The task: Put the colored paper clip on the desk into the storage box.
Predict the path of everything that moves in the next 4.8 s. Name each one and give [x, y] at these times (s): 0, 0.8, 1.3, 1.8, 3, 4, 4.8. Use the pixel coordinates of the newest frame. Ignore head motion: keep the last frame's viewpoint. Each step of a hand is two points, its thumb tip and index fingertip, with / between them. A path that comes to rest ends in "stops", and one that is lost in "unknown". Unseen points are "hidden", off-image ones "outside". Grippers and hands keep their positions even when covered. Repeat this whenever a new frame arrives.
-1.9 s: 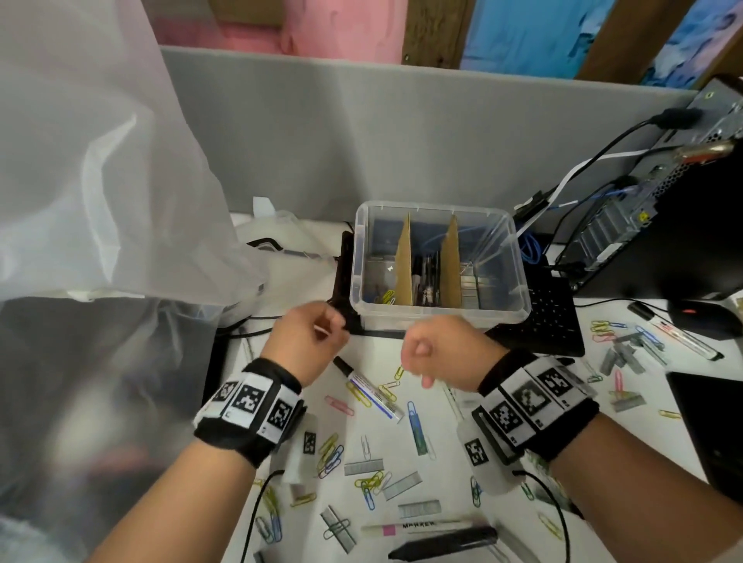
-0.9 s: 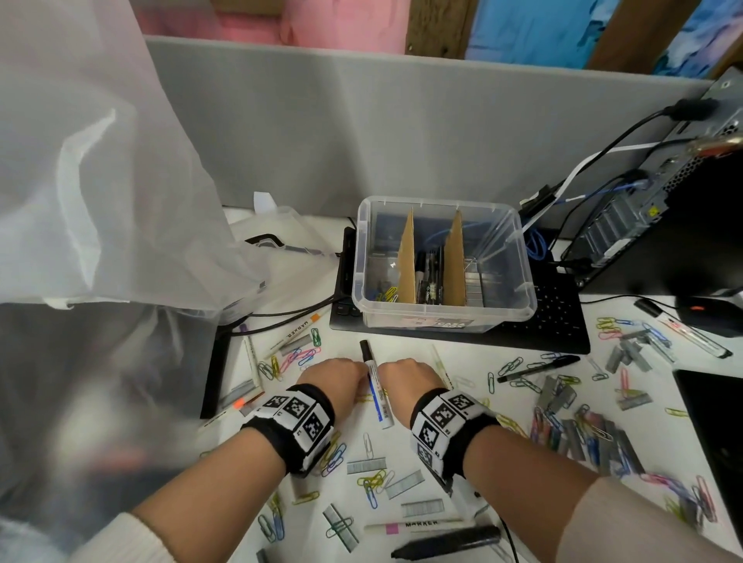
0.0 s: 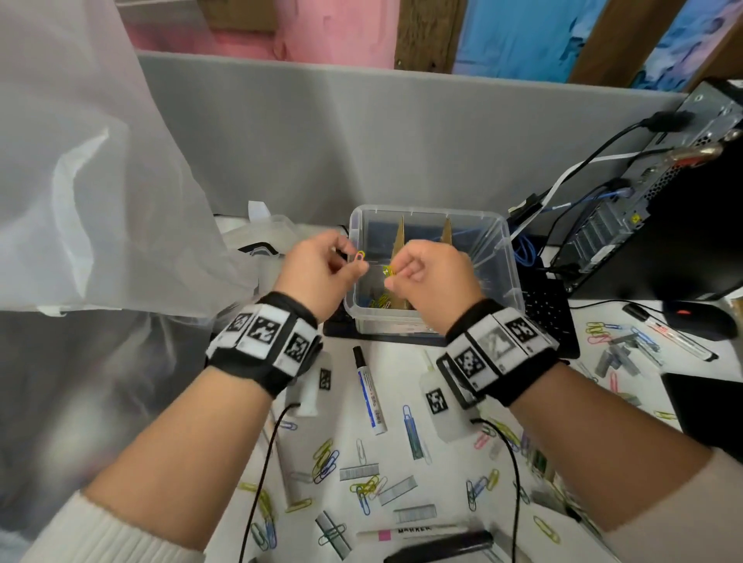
green paper clip: [309, 343] [309, 343] [309, 343] hidden hidden hidden [361, 266]
pink and blue paper clips: [296, 364] [296, 364] [296, 364] [319, 380] hidden [355, 362] [385, 271]
left hand: [364, 264]/[355, 262] [283, 339]/[282, 337] [277, 368]/[275, 358] [283, 367]/[288, 363] [290, 373]/[302, 369] [326, 355]/[330, 353] [363, 276]/[358, 272]
right hand: [386, 278]/[389, 272] [338, 333]/[337, 345] [313, 380]/[296, 366] [318, 380]/[317, 372] [339, 376]/[326, 373] [359, 357]/[354, 363] [382, 276]/[390, 275]

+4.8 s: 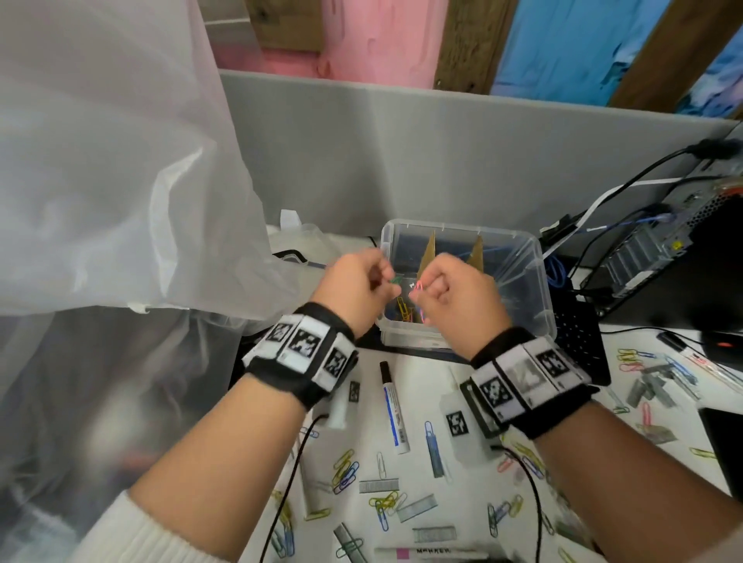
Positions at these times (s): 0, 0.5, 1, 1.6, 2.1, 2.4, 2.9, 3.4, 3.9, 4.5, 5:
left hand: [394, 289]/[390, 285] [374, 271]/[380, 275] [313, 418]/[310, 388] [315, 409]/[317, 382] [312, 388]/[316, 380] [312, 390]/[314, 376] [312, 391]/[320, 386] [352, 421]/[354, 428] [343, 430]/[346, 429] [349, 440]/[346, 422] [351, 429]/[349, 426]
right hand: [414, 290]/[423, 290] [442, 283]/[436, 282] [350, 390]/[345, 389] [341, 386]/[331, 377] [343, 375]/[333, 375] [338, 381]/[327, 378] [373, 382]/[362, 382] [385, 407]/[371, 406] [395, 446]/[386, 446] [384, 454]/[374, 448] [384, 449]/[373, 443]

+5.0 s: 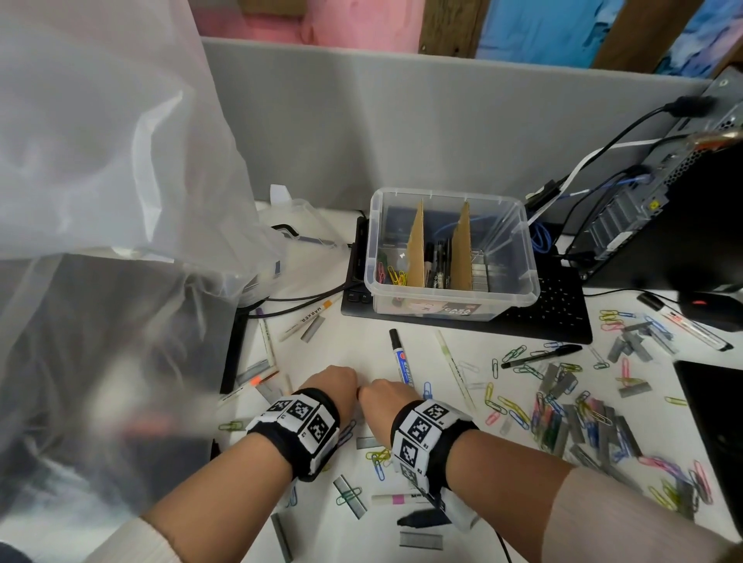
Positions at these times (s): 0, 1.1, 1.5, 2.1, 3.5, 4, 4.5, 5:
green paper clips: hidden hidden hidden [532, 370] hidden hidden [512, 328] [408, 226]
blue and green paper clips: hidden hidden hidden hidden hidden hidden [522, 327] [408, 258]
left hand: [347, 392]/[345, 389] [410, 243]/[418, 240] [512, 375]/[514, 368] [496, 399]/[506, 390] [489, 369]/[495, 356] [497, 364]/[498, 360] [496, 339]/[496, 337] [401, 236]/[400, 229]
right hand: [378, 407]/[368, 404] [504, 264]/[499, 267] [543, 398]/[540, 394] [534, 408]/[518, 403] [552, 371]/[530, 368] [541, 372]/[521, 363] [527, 339]/[526, 333] [406, 262]/[407, 258]

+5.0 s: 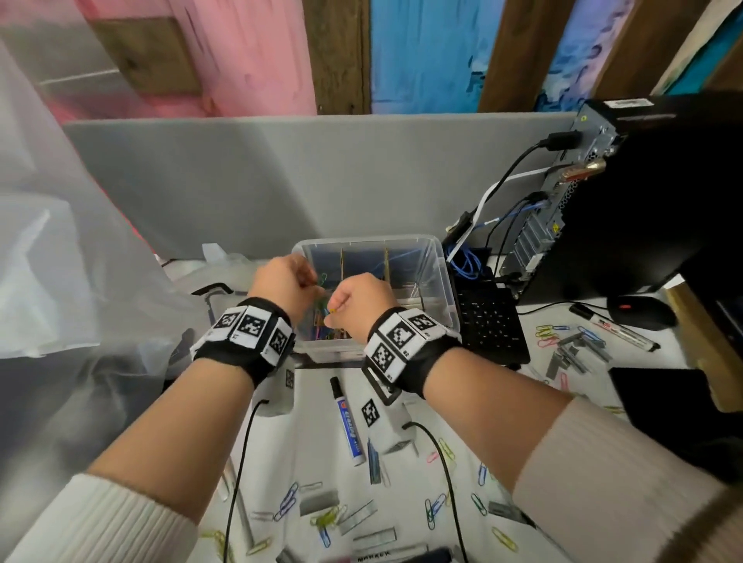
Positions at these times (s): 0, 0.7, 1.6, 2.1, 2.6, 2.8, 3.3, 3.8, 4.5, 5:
left hand: [321, 288]/[318, 283] [415, 345]/[411, 346] [432, 447]/[434, 426] [420, 466]/[427, 460] [437, 489]/[425, 476] [442, 492]/[435, 468] [429, 481]/[429, 474] [438, 480]/[453, 481] [477, 490]/[486, 492] [465, 490]/[473, 479]
right hand: [324, 316]/[325, 312] [424, 365]/[425, 369] [457, 445]/[447, 441] [457, 469]/[443, 468] [470, 469]/[450, 471] [459, 482]/[448, 487] [460, 486]/[445, 484] [511, 485]/[510, 494] [511, 520]/[496, 520] [506, 519]/[487, 514]

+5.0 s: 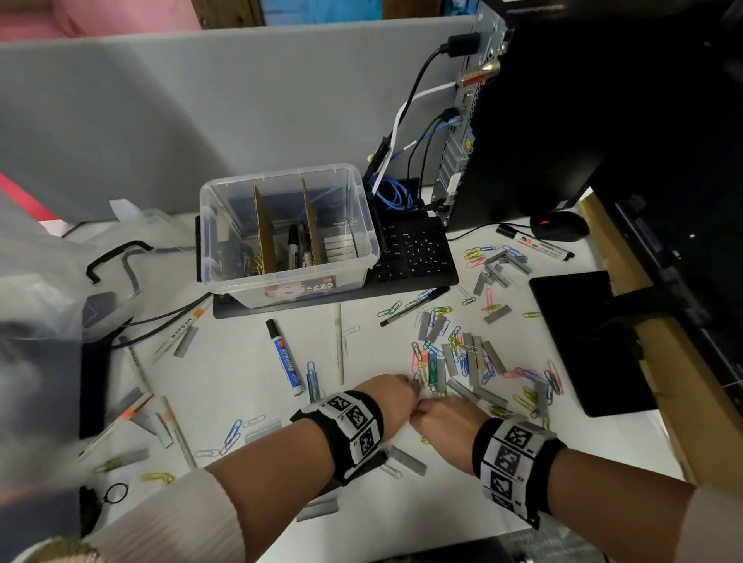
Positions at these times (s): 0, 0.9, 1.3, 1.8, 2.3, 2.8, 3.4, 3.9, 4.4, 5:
blue and white marker with black cap: [284, 356] [284, 356] [284, 356] [284, 356] [284, 356] [285, 378] [257, 239] [272, 247] hidden hidden
thin white pen with pale green band: [340, 344] [340, 344] [340, 344] [340, 344] [340, 344] [341, 335] [319, 359] [321, 338] [322, 218] [287, 244]
left hand: [398, 400]/[408, 391] [235, 246]/[240, 239] [212, 218]/[224, 215] [249, 234]/[251, 235] [294, 333]/[290, 324] [285, 351]/[297, 334] [272, 229]/[276, 208] [276, 214]/[288, 192] [253, 214]/[253, 197] [231, 251]/[217, 219]
right hand: [434, 417]/[420, 417] [293, 247]/[299, 250] [244, 243]/[242, 238] [292, 271]/[291, 270] [352, 341]/[342, 344] [358, 351]/[346, 353] [341, 356]/[325, 344] [332, 342]/[337, 338] [321, 217]/[313, 190] [297, 207]/[287, 217]

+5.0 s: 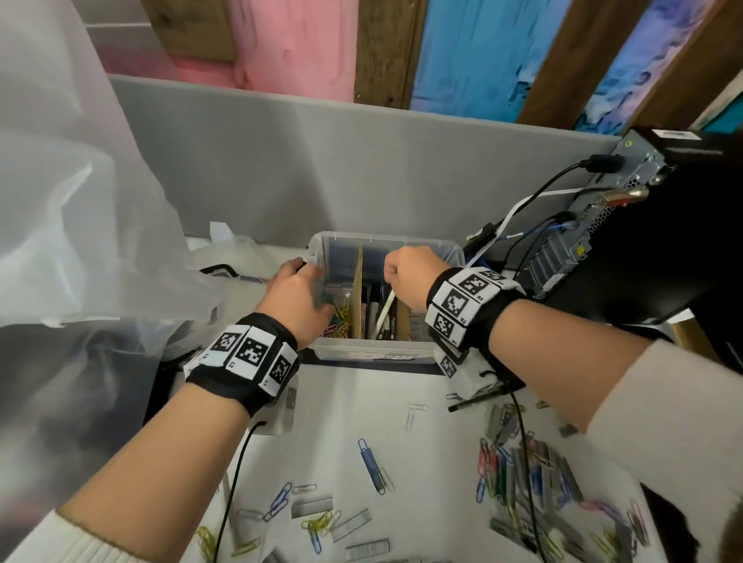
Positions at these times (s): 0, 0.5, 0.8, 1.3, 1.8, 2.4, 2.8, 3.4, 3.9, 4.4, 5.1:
thin white pen with pale green band: [385, 311] [374, 318] [376, 320] [374, 326] [376, 328] [380, 312] stops
thick black marker: outside outside outside outside outside outside outside outside [385, 540] [405, 491] [369, 503]
white marker with pink band: outside outside outside outside outside outside outside hidden hidden hidden [347, 496]
white pen with orange band: hidden hidden hidden hidden hidden hidden hidden [223, 476] [223, 476] [238, 471] [280, 417]
gray staple strip: [312, 506] [312, 506] [312, 506] [312, 506] [312, 506] [312, 506] [312, 506] [312, 506] [312, 502] [326, 453] [326, 454]
left hand: [330, 306]/[321, 270] [309, 306]/[323, 258] [308, 301]/[321, 257] [308, 303]/[321, 257] [308, 303]/[321, 260] [328, 387]/[335, 373] [266, 540]/[261, 471] outside/[208, 562] [221, 547]/[222, 543] [231, 488]/[187, 439] [310, 475]/[277, 416]
right hand: [402, 276]/[393, 285] [364, 298]/[371, 302] [360, 309]/[375, 302] [371, 310]/[379, 299] [371, 304]/[370, 305] [412, 460]/[416, 455] outside/[345, 524] outside/[316, 554] outside/[328, 552] outside/[276, 536] outside/[358, 471]

